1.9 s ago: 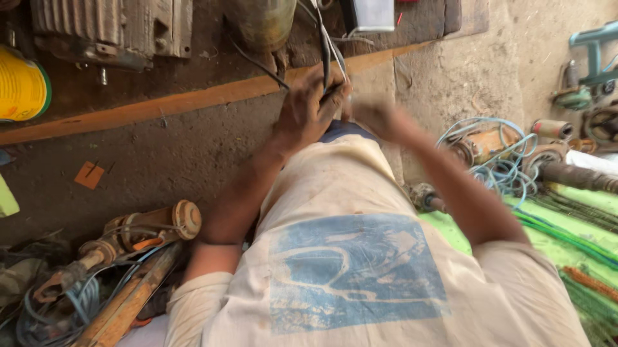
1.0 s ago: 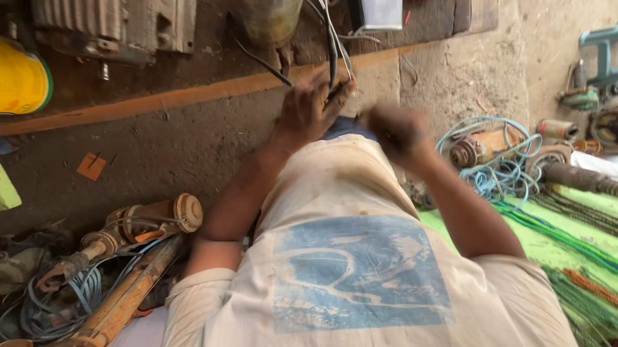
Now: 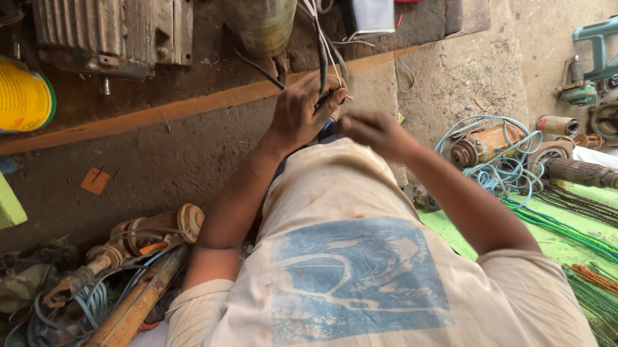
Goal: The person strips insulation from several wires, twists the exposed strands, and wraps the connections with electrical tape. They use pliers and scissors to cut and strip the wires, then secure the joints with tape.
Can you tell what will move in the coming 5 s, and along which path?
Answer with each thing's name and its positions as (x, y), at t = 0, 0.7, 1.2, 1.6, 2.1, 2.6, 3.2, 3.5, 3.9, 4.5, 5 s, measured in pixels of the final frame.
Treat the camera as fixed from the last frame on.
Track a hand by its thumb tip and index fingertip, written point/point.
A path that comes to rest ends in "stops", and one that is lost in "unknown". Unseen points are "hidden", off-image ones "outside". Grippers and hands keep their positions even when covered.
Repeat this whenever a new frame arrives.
black cable with colored wires and white leads: (323, 66) (318, 71) (321, 67) (323, 68) (318, 68) (328, 54) (338, 64) stops
green-handled snips: hidden hidden hidden hidden hidden hidden hidden outside outside (389, 98) (328, 133)
red-handled pliers: outside outside outside outside outside outside outside outside outside outside (416, 9)
left hand: (346, 93)/(338, 86) (344, 97)/(331, 93) (347, 94)/(335, 92) (348, 93)/(337, 92) (336, 91)/(324, 82) (348, 77)/(334, 78) (427, 56)/(418, 51) (416, 8)/outside (449, 25)/outside (396, 117)/(367, 117) (340, 141)/(323, 153)
right hand: (350, 110)/(346, 112) (363, 110)/(364, 114) (363, 98)/(363, 100) (366, 94)/(362, 100) (340, 104)/(344, 90) (349, 99)/(349, 93) outside outside outside (396, 10)/outside (437, 12)/(435, 21)

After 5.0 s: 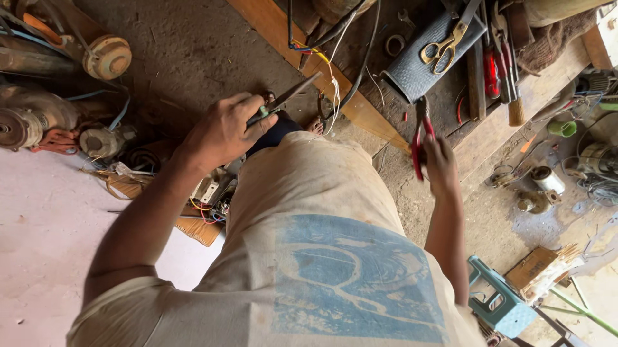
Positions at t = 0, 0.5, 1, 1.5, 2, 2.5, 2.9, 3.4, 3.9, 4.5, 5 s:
green-handled snips: (275, 103) (296, 87) (305, 92) (312, 94) (320, 99) (313, 93) stops
red-handled pliers: (422, 130) (378, 150) (354, 125) (357, 126) (371, 129) (366, 119) (366, 117) (358, 133) (385, 114) (382, 103) (381, 127)
left hand: (276, 120)/(256, 114) (288, 100)/(269, 92) (292, 107)/(275, 103) (299, 110)/(281, 104) (308, 112)/(289, 109) (303, 108)/(284, 105) (305, 107)/(285, 103) (308, 109)/(284, 105) (306, 110)/(285, 106) (308, 110)/(285, 105) (285, 103)/(282, 102)
right hand: (426, 136)/(420, 140) (370, 157)/(383, 159) (349, 139)/(359, 141) (353, 145)/(367, 144) (368, 142)/(376, 144) (363, 138)/(369, 135) (363, 149)/(371, 114) (363, 152)/(369, 111) (387, 135)/(401, 105) (392, 132)/(398, 103) (381, 148)/(383, 128)

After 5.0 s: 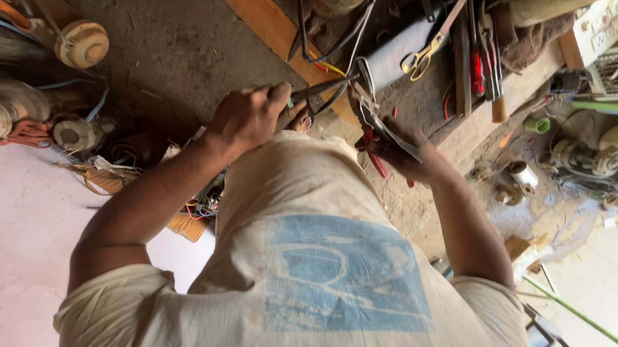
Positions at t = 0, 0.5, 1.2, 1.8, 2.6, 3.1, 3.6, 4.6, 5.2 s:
black cable with colored wires and white leads: (323, 60) (323, 60) (323, 60) (303, 57) (301, 26) (299, 28) (294, 35) (304, 38) outside
green-handled snips: (307, 93) (308, 89) (289, 107) (383, 102) (296, 55) (300, 59) (298, 84) (426, 44) (426, 44)
red-handled pliers: (373, 123) (363, 136) (411, 96) (413, 100) stops
left hand: (280, 98)/(277, 97) (288, 97)/(277, 95) (295, 112)/(281, 109) (304, 81)/(331, 95) (283, 79)/(286, 57) (276, 79)/(284, 64) (256, 52)/(259, 43) (286, 58)/(288, 46) outside
right hand: (374, 145)/(376, 125) (369, 148)/(358, 139) (398, 91)/(428, 84) (366, 119)/(365, 106) (307, 81)/(305, 47) (299, 83)/(301, 69) (303, 97)/(306, 86) (322, 66)/(311, 54) (326, 46)/(334, 38)

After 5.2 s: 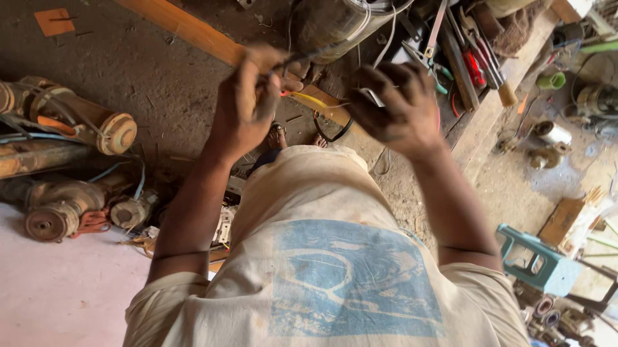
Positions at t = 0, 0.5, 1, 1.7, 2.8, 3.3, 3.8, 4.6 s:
black cable with colored wires and white leads: (295, 66) (336, 82) (334, 78) (329, 77) (319, 83) (311, 89) (317, 91) (322, 76)
roll of black electrical tape: hidden hidden hidden hidden (388, 78) (365, 118) (340, 126) (342, 108)
left hand: (282, 75)/(286, 66) (344, 127)/(343, 103) (345, 120)/(347, 109) (347, 112)/(338, 115) (318, 110)/(325, 95) (319, 117)/(323, 103) (328, 118)/(323, 111) (330, 105)/(333, 86)
right hand: (343, 96)/(349, 89) (374, 105)/(369, 103) (370, 99)/(352, 97) (372, 100)/(357, 99) (382, 86)/(387, 72) (377, 124)/(372, 114) (342, 138)/(341, 137) (345, 122)/(341, 118)

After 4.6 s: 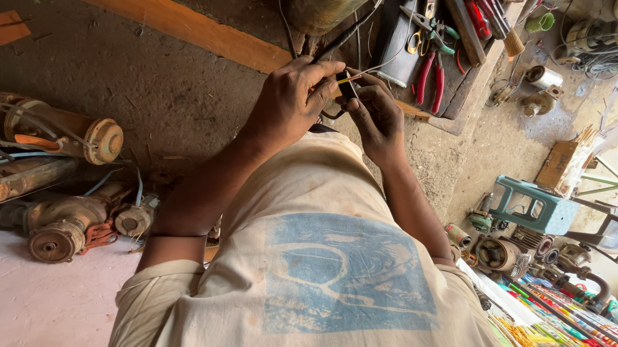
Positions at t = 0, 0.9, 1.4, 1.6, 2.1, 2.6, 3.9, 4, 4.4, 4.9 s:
black cable with colored wires and white leads: (323, 54) (330, 39) (325, 38) (329, 43) (327, 35) (323, 35) (315, 31) (319, 33) (316, 20) (297, 15)
roll of black electrical tape: (347, 87) (348, 53) (378, 78) (340, 54) (339, 44) (354, 45) (352, 43) (351, 50) (338, 48) (354, 75)
left hand: (337, 86)/(337, 64) (347, 75)/(336, 67) (348, 70)/(326, 79) (347, 73)/(327, 74) (349, 64)/(329, 72) (348, 75)/(336, 69) (347, 67)/(332, 67) (349, 67)/(332, 68) (320, 68)/(315, 59) (341, 65)/(321, 63)
right hand: (353, 102)/(347, 98) (362, 80)/(385, 53) (371, 84)/(384, 73) (347, 89)/(359, 76) (369, 79)/(382, 68) (387, 81)/(402, 61) (377, 75)/(389, 64) (364, 76)/(378, 64) (368, 77)/(378, 52) (337, 86)/(355, 47)

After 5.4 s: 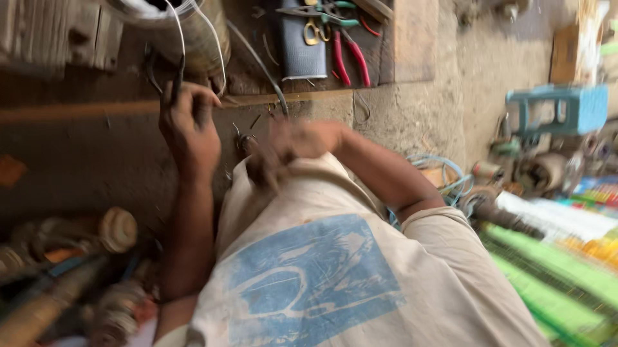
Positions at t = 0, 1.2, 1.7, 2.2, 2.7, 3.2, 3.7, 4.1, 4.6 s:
black cable with colored wires and white leads: (178, 82) (193, 83) stops
gold-handled scissors: (314, 26) (314, 26) (326, 26) (355, 128) (336, 109) (332, 101) (327, 82) (326, 81) (320, 66)
dark gray rubber sheet: (303, 46) (303, 46) (303, 46) (317, 43) stops
left hand: (215, 90)/(214, 102) (310, 40)/(273, 23) (296, 35)/(277, 26) (320, 50)/(302, 29) (311, 44)/(298, 26) (310, 36)/(298, 16) (311, 31)/(300, 2) (303, 4)/outside (303, 8)/outside

